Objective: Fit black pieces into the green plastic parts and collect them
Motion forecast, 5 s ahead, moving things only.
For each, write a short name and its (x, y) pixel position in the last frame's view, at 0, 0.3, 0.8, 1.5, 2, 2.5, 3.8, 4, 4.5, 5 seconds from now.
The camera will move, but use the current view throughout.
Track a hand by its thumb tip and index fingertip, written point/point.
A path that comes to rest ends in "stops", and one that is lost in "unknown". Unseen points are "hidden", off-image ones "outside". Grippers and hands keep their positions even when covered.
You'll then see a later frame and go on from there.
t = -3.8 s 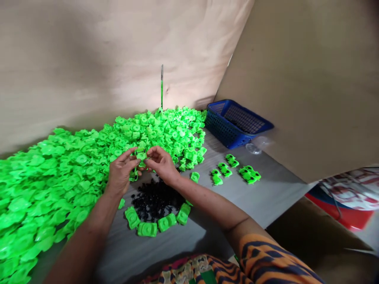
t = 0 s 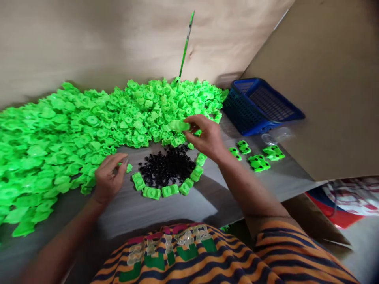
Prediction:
green plastic toy car body: (179, 126) (142, 123) (133, 121) (144, 133) (145, 133) (148, 135) (152, 136) stops
left hand: (128, 161)/(129, 155) (142, 126)/(141, 119) (143, 120)/(137, 124) (152, 129)/(146, 125) (153, 132)/(149, 127) (153, 135)/(152, 128) (158, 137)/(153, 128) (157, 136)/(154, 128) (152, 135)/(153, 128) (155, 137)/(155, 128)
right hand: (185, 130)/(182, 123) (147, 117)/(146, 123) (160, 141)/(157, 143) (162, 149)/(161, 152) (165, 149)/(161, 151) (161, 136)/(163, 135) (159, 134)/(156, 133) (160, 133)/(157, 133) (162, 131)/(160, 131) (160, 132)/(157, 135)

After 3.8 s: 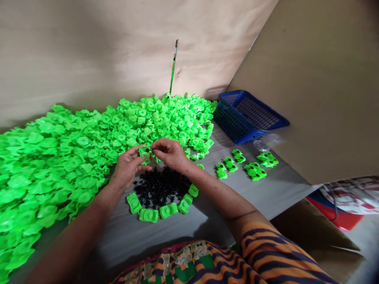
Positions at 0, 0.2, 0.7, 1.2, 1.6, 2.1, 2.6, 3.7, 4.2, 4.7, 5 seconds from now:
green plastic toy car body: (145, 155) (145, 154) (144, 155) (146, 155) (146, 155) (146, 156) (144, 151) (145, 153) (141, 152) (135, 156) (133, 157)
left hand: (150, 156)/(146, 146) (150, 155)/(146, 146) (145, 153)/(146, 145) (147, 156)/(148, 146) (150, 156)/(149, 146) (149, 151)/(149, 147) (147, 150)/(147, 145) (147, 149)/(147, 146) (149, 151)/(144, 143) (148, 152)/(137, 150) (148, 153)/(143, 153)
right hand: (152, 151)/(149, 151) (153, 151)/(150, 150) (155, 148)/(153, 149) (153, 150)/(150, 153) (152, 152)/(149, 155) (152, 152)/(149, 153) (148, 150)/(151, 151) (151, 147)/(153, 152) (168, 99)/(165, 96) (170, 92)/(170, 91) (175, 98)/(175, 94)

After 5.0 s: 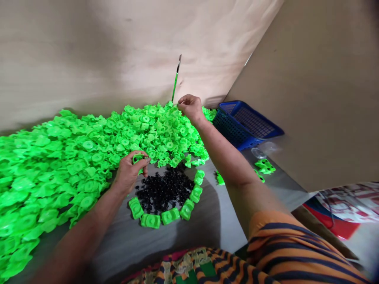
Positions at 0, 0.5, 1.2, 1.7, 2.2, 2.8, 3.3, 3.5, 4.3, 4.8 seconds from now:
green plastic toy car body: (139, 162) (141, 164) (136, 167) (136, 165) (140, 159) (145, 160) (146, 158) (146, 158) (146, 156) (147, 155)
small black wheel axle: hidden hidden (159, 152) (150, 159) (155, 157) (151, 158) (149, 163) (149, 162) hidden hidden
left hand: (153, 158)/(147, 158) (154, 161)/(153, 153) (146, 153)/(142, 151) (138, 156)/(139, 145) (138, 149)/(140, 144) (144, 150)/(145, 148) (146, 151)/(146, 146) (145, 152)/(146, 145) (150, 158)/(146, 141) (151, 157)/(145, 139)
right hand: (178, 107)/(178, 103) (164, 141)/(168, 139) (154, 150)/(160, 151) (148, 163)/(152, 160) (154, 157)/(156, 158) (155, 164)/(151, 163) (154, 165)/(146, 166) (153, 165)/(147, 167) (153, 160)/(150, 156) (149, 158)/(152, 158)

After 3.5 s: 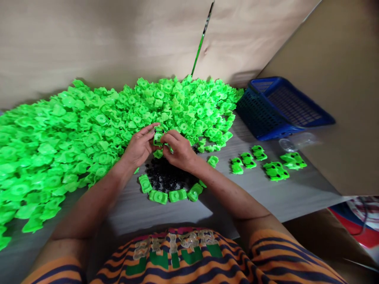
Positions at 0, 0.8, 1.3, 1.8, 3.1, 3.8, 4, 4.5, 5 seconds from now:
green plastic toy car body: (159, 136) (159, 135) (159, 133) (161, 135) (253, 135) (274, 148) stops
green plastic toy car body: hidden hidden hidden hidden (162, 150) (160, 137) (157, 140) (155, 136) (181, 221)
left hand: (157, 131)/(159, 124) (162, 137)/(159, 119) (163, 135)/(158, 117) (165, 137)/(160, 117) (163, 153)/(162, 147) (165, 144)/(162, 128) (165, 144)/(159, 132) (166, 138)/(159, 127) (187, 218)/(190, 213)
right hand: (165, 145)/(158, 146) (166, 139)/(162, 136) (162, 137)/(164, 137) (163, 139)/(165, 139) (247, 141)/(253, 135) (226, 157)/(219, 155) (198, 150)/(195, 153) (180, 154)/(177, 156) (172, 154)/(169, 154)

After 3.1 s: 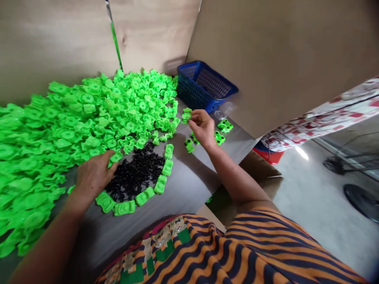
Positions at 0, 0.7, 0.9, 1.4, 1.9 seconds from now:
green plastic toy car body: (187, 116) (205, 121) stops
green plastic toy car body: (115, 158) (96, 148) (92, 152) (89, 149) (141, 222)
left hand: (116, 161)/(114, 154) (104, 153)/(96, 137) (103, 153)/(93, 142) (100, 147)/(93, 136) (144, 217)/(150, 209)
right hand: (186, 121)/(188, 115) (176, 141)/(171, 141) (150, 144)/(150, 148) (136, 154)/(135, 157) (127, 157)/(126, 158)

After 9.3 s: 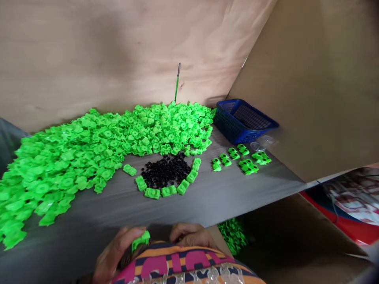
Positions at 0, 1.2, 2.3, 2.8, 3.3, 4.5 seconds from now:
green plastic toy car body: (140, 241) hidden (145, 146) (141, 134) (142, 135) (152, 141)
right hand: (188, 259)/(168, 257) (149, 164)/(146, 167) (155, 162)/(151, 164) (157, 161)/(153, 163) (155, 163)/(151, 163) (151, 133)/(159, 141)

